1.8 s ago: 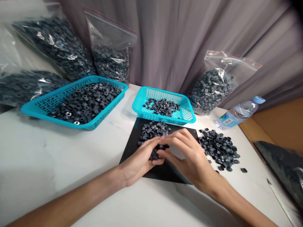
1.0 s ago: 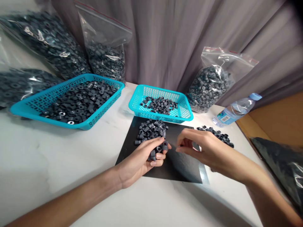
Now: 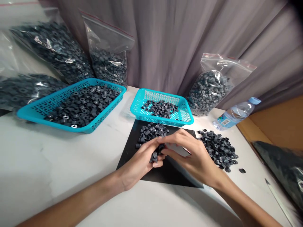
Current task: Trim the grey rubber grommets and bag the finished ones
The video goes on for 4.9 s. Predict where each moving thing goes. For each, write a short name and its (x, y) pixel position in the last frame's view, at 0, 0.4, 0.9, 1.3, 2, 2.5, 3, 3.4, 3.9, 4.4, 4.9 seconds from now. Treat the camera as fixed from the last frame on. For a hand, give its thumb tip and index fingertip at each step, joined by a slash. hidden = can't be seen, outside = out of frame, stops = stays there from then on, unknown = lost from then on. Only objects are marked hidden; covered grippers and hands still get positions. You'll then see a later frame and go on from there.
handful of grey rubber grommets: (157, 153) (154, 156) (139, 130) (143, 124) hidden hidden (223, 64) hidden hidden hidden hidden
left hand: (163, 139)/(167, 145) (162, 141)/(166, 146) (150, 124)/(144, 130) (155, 115)/(146, 125) (258, 28)/(253, 24) (225, 66)/(221, 66) (226, 74)/(222, 73) (243, 62)/(233, 66) (244, 62)/(235, 65) (233, 55)/(231, 50) (174, 138)/(178, 130)
right hand: (167, 150)/(158, 143) (162, 155)/(158, 155) (169, 141)/(167, 134) (161, 149)/(164, 138) (157, 143)/(160, 132) (151, 143)/(156, 131) (153, 142)/(158, 134) (149, 145)/(157, 131) (154, 143)/(158, 134) (160, 143)/(160, 139) (172, 139)/(169, 134)

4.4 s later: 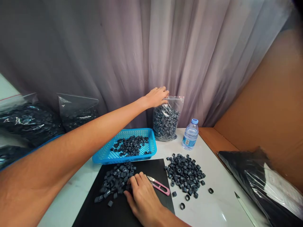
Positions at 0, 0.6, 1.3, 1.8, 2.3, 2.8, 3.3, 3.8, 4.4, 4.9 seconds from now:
handful of grey rubber grommets: hidden hidden (124, 191) (127, 187) (124, 191) (114, 196) (116, 206) (113, 220) (114, 212) (110, 189)
left hand: (168, 102)/(167, 99) (131, 187)/(136, 176) (122, 196)/(129, 184) (123, 192)/(126, 186) (122, 188)/(131, 184) (118, 187)/(125, 186) (120, 186)/(132, 191) (122, 191)/(132, 196) (123, 194)/(134, 196) (112, 186)/(125, 178)
right hand: (128, 193)/(127, 188) (132, 187)/(131, 182) (131, 193)/(129, 188) (133, 191)/(132, 186) (130, 197)/(126, 190) (140, 197)/(137, 197) (138, 191)/(135, 188) (129, 198)/(126, 197) (136, 185)/(132, 188) (133, 199)/(132, 193)

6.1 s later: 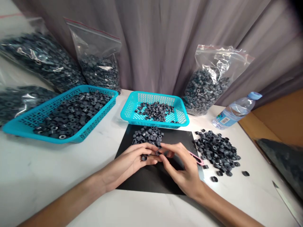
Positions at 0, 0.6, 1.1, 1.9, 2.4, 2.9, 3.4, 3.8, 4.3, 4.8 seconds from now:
handful of grey rubber grommets: (144, 158) (141, 147) (144, 151) (151, 157) (153, 157) (149, 159) (137, 145) (134, 146) (140, 152) (142, 152)
left hand: (152, 151)/(159, 150) (147, 138)/(152, 143) (149, 144)/(158, 142) (152, 158)/(167, 151) (153, 158)/(166, 151) (156, 150)/(165, 151) (143, 138)/(149, 136) (141, 135)/(140, 139) (155, 148)/(153, 157) (156, 150)/(155, 157)
right hand: (165, 159)/(162, 147) (160, 158)/(153, 153) (154, 171)/(143, 162) (162, 162)/(159, 159) (164, 159)/(161, 157) (168, 155)/(167, 152) (163, 155)/(158, 149) (157, 162)/(147, 157) (164, 158)/(159, 156) (164, 159)/(160, 148)

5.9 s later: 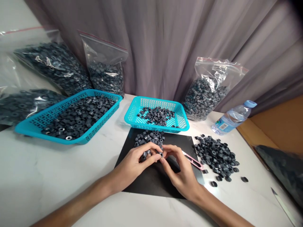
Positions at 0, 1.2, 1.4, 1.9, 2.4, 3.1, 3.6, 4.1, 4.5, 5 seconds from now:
handful of grey rubber grommets: (146, 155) (147, 157) (146, 155) (148, 158) (152, 157) (146, 159) (147, 163) (145, 156) (145, 156) (146, 159)
left hand: (160, 154)/(162, 155) (160, 152)/(162, 156) (159, 152)/(158, 153) (161, 154)/(161, 157) (163, 157)/(164, 151) (153, 152)/(158, 154) (155, 148)/(159, 156) (151, 147)/(151, 149) (152, 148)/(158, 150) (154, 147)/(158, 152)
right hand: (164, 161)/(164, 148) (167, 156)/(165, 146) (172, 145)/(163, 138) (170, 142)/(161, 133) (168, 141)/(160, 133) (162, 150)/(160, 149) (160, 152)/(157, 152) (163, 155)/(163, 149) (162, 152)/(164, 148) (166, 151)/(165, 150)

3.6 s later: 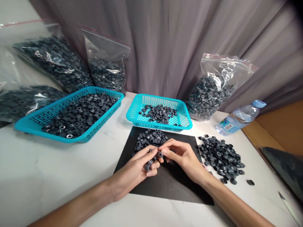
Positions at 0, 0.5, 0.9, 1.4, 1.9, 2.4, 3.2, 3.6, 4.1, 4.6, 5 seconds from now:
handful of grey rubber grommets: (150, 163) (147, 156) (147, 156) (149, 160) (149, 163) (150, 155) (150, 159) (149, 154) stops
left hand: (159, 149)/(162, 156) (154, 146)/(154, 149) (155, 148)/(161, 150) (157, 147)/(161, 152) (160, 149)/(164, 156) (162, 152)/(164, 154) (160, 145)/(164, 154) (162, 150)/(161, 159) stops
right hand: (163, 152)/(160, 152) (165, 155)/(166, 149) (165, 152)/(167, 148) (170, 151)/(168, 150) (166, 154)/(160, 151) (167, 150)/(161, 147) (169, 153)/(167, 154) (167, 152)/(166, 155) (168, 152)/(167, 155) (170, 152)/(167, 155) (163, 161)/(163, 154)

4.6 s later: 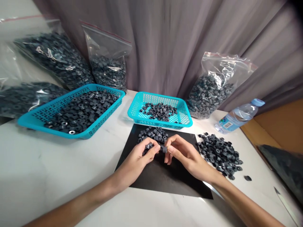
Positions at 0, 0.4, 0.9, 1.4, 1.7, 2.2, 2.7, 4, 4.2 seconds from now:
handful of grey rubber grommets: (148, 148) (148, 149) (152, 152) (152, 155) (154, 158) (153, 158) (155, 157) (155, 155) (156, 156)
single grey rubber grommet: hidden (189, 199) (189, 199) (178, 172) hidden hidden hidden hidden hidden
left hand: (161, 145)/(160, 152) (161, 146)/(161, 152) (160, 145)/(163, 146) (158, 143)/(164, 149) (161, 146)/(166, 150) (161, 147)/(164, 151) (159, 141)/(166, 147) (166, 158)/(163, 157) (165, 158)/(163, 158)
right hand: (170, 147)/(168, 150) (164, 156)/(164, 149) (184, 188)/(185, 173) (182, 174)/(181, 178) (166, 146)/(164, 148) (166, 155)/(167, 157) (166, 152)/(161, 151) (169, 152)/(167, 156) (168, 152)/(166, 157)

